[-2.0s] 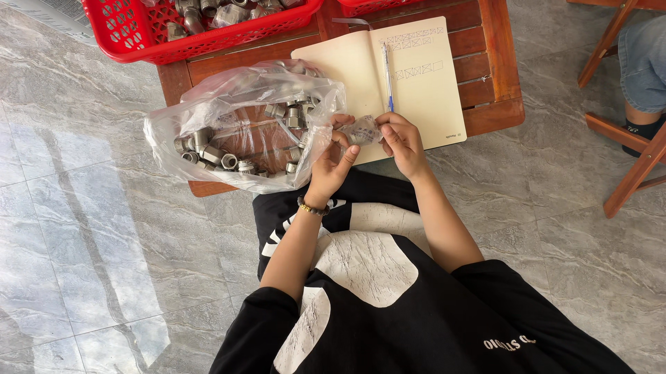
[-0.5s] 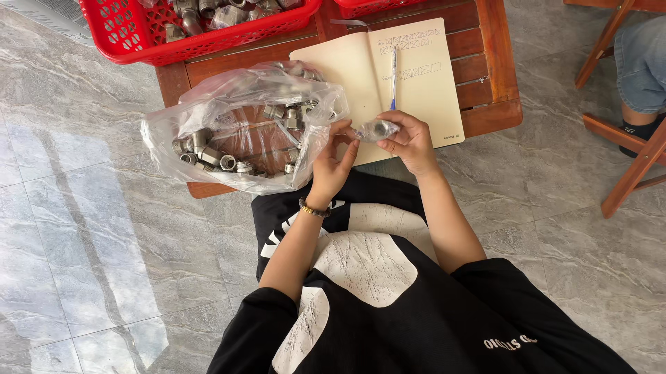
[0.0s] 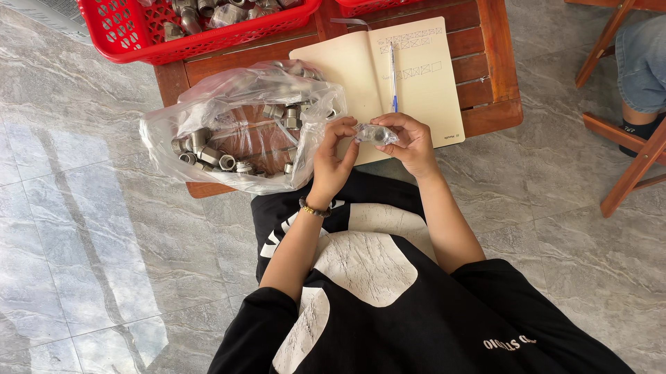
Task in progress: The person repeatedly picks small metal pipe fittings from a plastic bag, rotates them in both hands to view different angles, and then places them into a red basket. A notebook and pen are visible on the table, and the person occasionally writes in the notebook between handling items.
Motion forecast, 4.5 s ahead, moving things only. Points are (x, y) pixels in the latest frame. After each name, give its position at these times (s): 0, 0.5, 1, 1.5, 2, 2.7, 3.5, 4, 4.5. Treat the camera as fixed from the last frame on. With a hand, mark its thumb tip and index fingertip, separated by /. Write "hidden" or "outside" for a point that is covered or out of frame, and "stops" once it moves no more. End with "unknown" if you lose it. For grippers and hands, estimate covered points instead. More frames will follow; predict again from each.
plastic-wrapped metal pipe fitting: (375, 134) (375, 134) (374, 136) (379, 123) (324, 36) (191, 3) stops
blue and clear pen: (393, 78) (393, 78) (393, 78) (393, 78) (393, 70) (392, 60) (501, 58) (473, 63) (472, 62)
left hand: (356, 140)/(354, 135) (366, 144)/(357, 121) (365, 144)/(359, 125) (366, 143)/(357, 123) (360, 148)/(361, 130) (367, 143)/(371, 133) (364, 144)/(370, 139) stops
right hand: (370, 145)/(377, 122) (367, 143)/(378, 120) (364, 143)/(371, 121) (379, 129)/(384, 111) (333, 35)/(324, 27) (370, 72)/(395, 43) (488, 53)/(500, 59) (453, 55)/(459, 49) (446, 64)/(445, 64)

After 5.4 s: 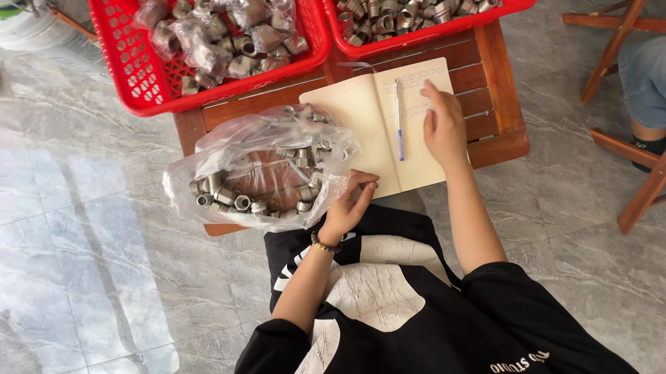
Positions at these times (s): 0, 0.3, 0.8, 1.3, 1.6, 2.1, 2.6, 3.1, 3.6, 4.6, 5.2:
metal elbow pipe fitting: hidden hidden hidden hidden hidden (362, 131) (377, 169) (380, 175) (377, 174) (376, 172) (373, 167)
left hand: (372, 182)/(377, 177) (375, 183)/(378, 177) (373, 189)/(372, 184) (365, 189)/(363, 183) (376, 190)/(374, 179) (379, 181)/(383, 170) (376, 182)/(364, 152) (379, 184)/(374, 167) (370, 179)/(370, 160) (370, 174)/(363, 153) (370, 175)/(364, 154)
right hand: (432, 110)/(425, 80) (426, 107)/(420, 95) (337, 207)/(335, 199) (315, 183)/(319, 181) (310, 179)/(315, 183) (356, 146)/(374, 119) (378, 178)/(384, 156) (378, 183)/(380, 162) (380, 184)/(379, 165) (373, 185)/(380, 172) (377, 178)/(375, 152)

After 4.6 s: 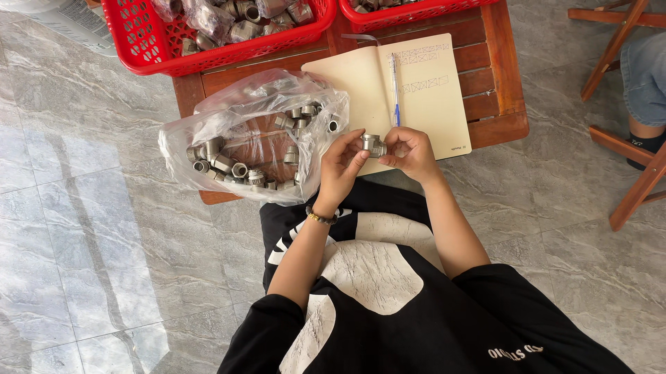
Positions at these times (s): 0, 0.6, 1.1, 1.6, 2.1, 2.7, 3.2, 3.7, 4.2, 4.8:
left hand: (369, 147)/(363, 125) (369, 147)/(364, 125) (368, 149)/(368, 132) (371, 151)/(364, 153) (369, 150)/(359, 138) (371, 155)/(366, 132) (375, 155)/(366, 130) (379, 155)/(374, 134) (375, 155)/(369, 133) (370, 151)/(365, 129)
right hand: (371, 158)/(378, 146) (376, 151)/(375, 126) (384, 138)/(378, 124) (380, 147)/(388, 106) (376, 146)/(378, 122) (367, 153)/(372, 134) (375, 153)/(383, 123) (374, 159)/(376, 136) stops

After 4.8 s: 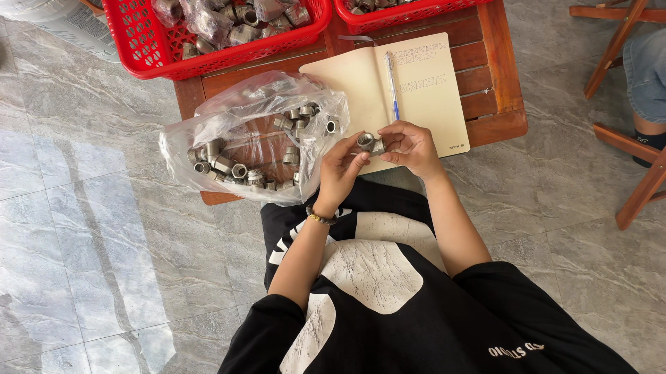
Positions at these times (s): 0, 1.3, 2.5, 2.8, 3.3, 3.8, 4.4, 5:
blue and clear pen: (392, 86) (392, 86) (392, 86) (392, 86) (402, 89) (514, 69) (469, 96) (480, 90)
metal elbow pipe fitting: (370, 143) (376, 131) outside outside stops
left hand: (368, 150)/(363, 128) (367, 152)/(364, 125) (375, 161)/(380, 146) (378, 161)/(384, 144) (378, 158)/(386, 145) (376, 162)/(384, 153) stops
right hand: (374, 157)/(377, 131) (387, 134)/(386, 115) outside (363, 76)/(365, 58) (410, 107)/(384, 87) (522, 71)/(518, 53) (447, 73)/(459, 72) (459, 72)/(458, 72)

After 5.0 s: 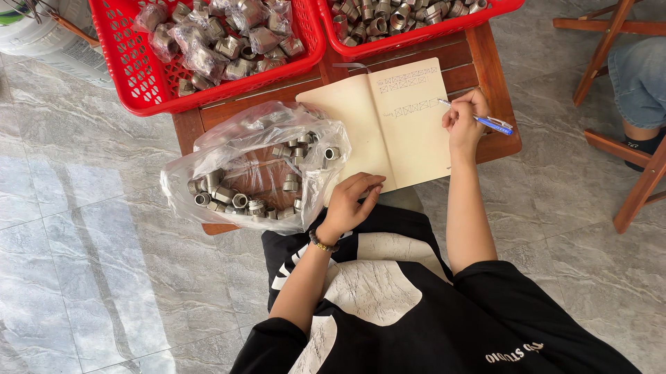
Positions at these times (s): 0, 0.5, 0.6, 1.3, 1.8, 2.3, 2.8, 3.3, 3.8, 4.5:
blue and clear pen: (477, 117) (473, 119) (472, 119) (417, 115) stops
metal elbow pipe fitting: (223, 194) (223, 194) (223, 194) (223, 194) (223, 194) (222, 196) (248, 168) (373, 140) (364, 162) (370, 160)
left hand: (379, 185)/(385, 178) (379, 186)/(385, 178) (378, 185)/(385, 178) (376, 185)/(383, 179) (377, 183)/(382, 177) (380, 183)/(386, 176) (366, 182)/(377, 171) (361, 175)/(356, 153) stops
right hand: (454, 95)/(453, 95) (447, 101)/(448, 108) (447, 102)/(448, 109) (421, 112)/(419, 91) (260, 211)/(253, 214) (214, 209)/(224, 190) (244, 187)/(243, 168) (367, 149)/(373, 131) (365, 174)/(368, 152) (368, 173)/(369, 147)

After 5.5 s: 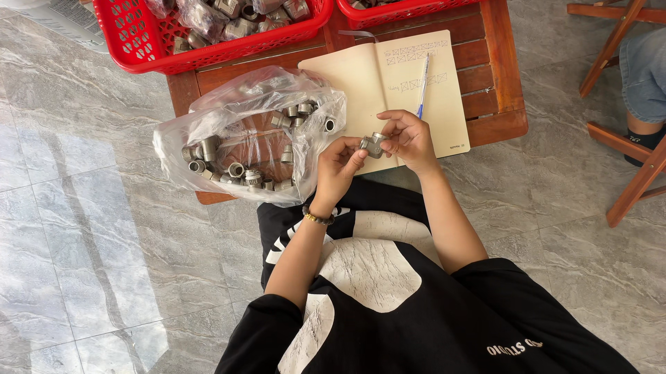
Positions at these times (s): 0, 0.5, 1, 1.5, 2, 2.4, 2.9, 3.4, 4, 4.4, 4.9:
left hand: (368, 146)/(366, 138) (373, 151)/(369, 137) (365, 147)/(357, 123) (359, 143)/(355, 124) (359, 147)/(352, 135) (368, 150)/(358, 133) (370, 153)/(356, 129) (368, 153)/(358, 135) (369, 151)/(361, 126) (366, 148)/(356, 124) (371, 152)/(365, 130)
right hand: (373, 145)/(376, 115) (377, 136)/(380, 112) (371, 147)/(373, 122) (368, 149)/(368, 117) (364, 150)/(365, 128) (369, 150)/(372, 121) (373, 145)/(374, 123) (363, 152)/(363, 128) (364, 152)/(369, 130) (363, 152)/(365, 125) (374, 136)/(371, 124)

